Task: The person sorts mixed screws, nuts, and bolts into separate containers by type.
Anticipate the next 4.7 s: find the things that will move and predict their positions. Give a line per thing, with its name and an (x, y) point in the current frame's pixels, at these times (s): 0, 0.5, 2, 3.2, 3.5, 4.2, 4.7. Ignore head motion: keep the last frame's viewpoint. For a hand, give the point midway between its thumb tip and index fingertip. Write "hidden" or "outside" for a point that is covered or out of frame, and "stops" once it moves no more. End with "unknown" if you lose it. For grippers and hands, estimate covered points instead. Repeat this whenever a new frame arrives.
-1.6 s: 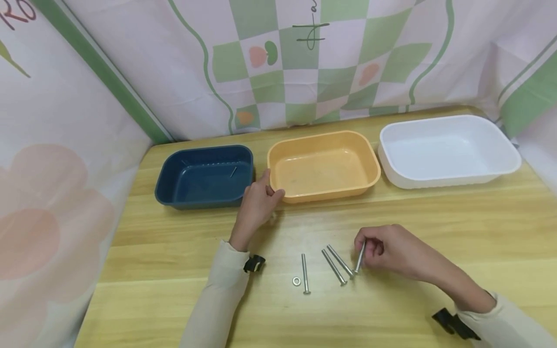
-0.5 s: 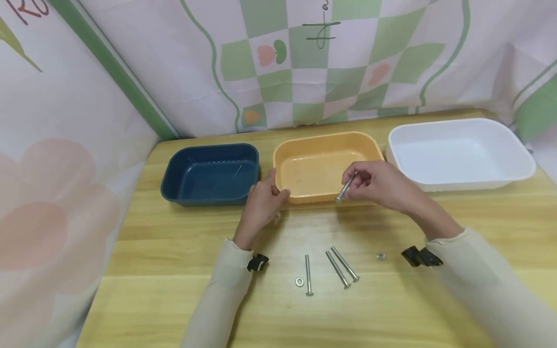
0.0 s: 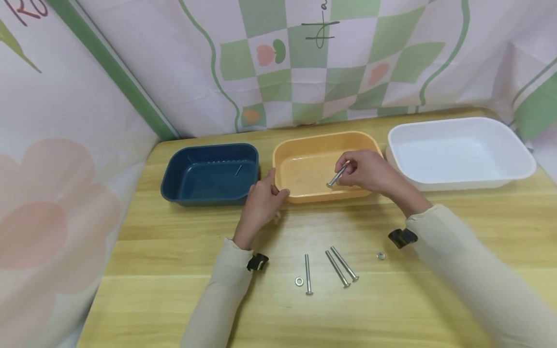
right hand: (349, 178) (345, 179) (359, 182) (404, 209) (405, 223) (392, 238) (378, 254)

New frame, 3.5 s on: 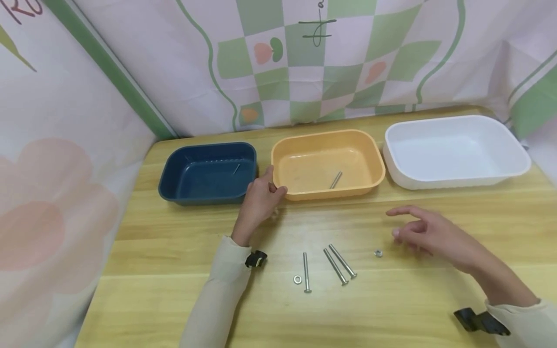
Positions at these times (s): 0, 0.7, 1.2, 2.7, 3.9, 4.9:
long silver bolt: (343, 260) (343, 260) (343, 260) (341, 259) (343, 250) (336, 246)
right hand: (402, 220) (390, 235) (376, 252) (359, 269) (360, 264) (358, 255)

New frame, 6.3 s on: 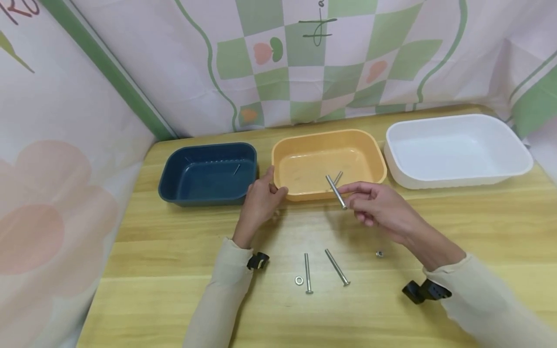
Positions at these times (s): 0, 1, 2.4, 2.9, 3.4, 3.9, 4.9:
long silver bolt: (336, 191) (329, 168) (296, 169) stops
right hand: (353, 199) (345, 173) (335, 172) (338, 176) (348, 180) (367, 181) (393, 200)

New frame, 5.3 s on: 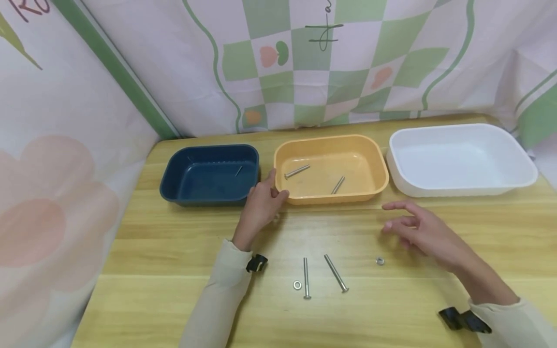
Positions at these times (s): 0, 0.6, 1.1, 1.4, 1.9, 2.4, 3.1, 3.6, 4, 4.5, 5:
long silver bolt: (336, 273) (336, 273) (336, 273) (336, 273) (336, 273) (336, 273) (336, 273) (334, 272) (332, 272) (326, 274) (324, 269)
right hand: (396, 215) (390, 227) (381, 236) (373, 242) (364, 253) (359, 263) (347, 270) (346, 273) (346, 275) (339, 278) (338, 271)

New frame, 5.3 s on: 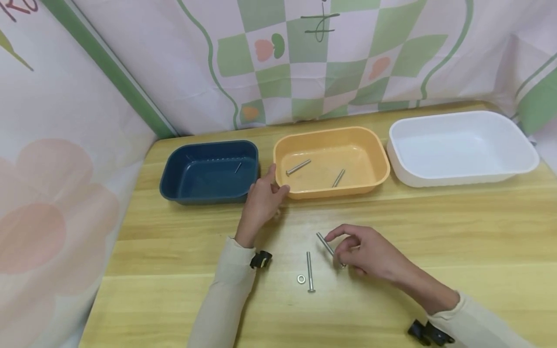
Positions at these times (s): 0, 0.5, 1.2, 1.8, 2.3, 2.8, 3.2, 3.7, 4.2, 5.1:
long silver bolt: (331, 249) (334, 225) (339, 195) (335, 182) (330, 174) (324, 171) (323, 170) (299, 168) stops
right hand: (344, 250) (348, 225) (351, 197) (350, 182) (346, 174) (341, 169) (339, 168) (338, 169) (336, 168) (339, 183)

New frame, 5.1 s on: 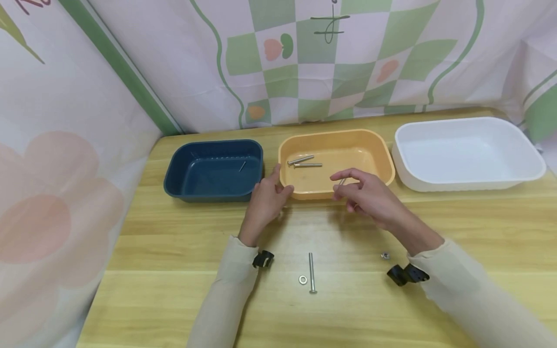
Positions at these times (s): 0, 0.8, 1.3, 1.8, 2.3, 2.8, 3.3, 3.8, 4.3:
right hand: (344, 185) (348, 206) (349, 213) (343, 225) (338, 240) (329, 249) (323, 250) (320, 252) (321, 256)

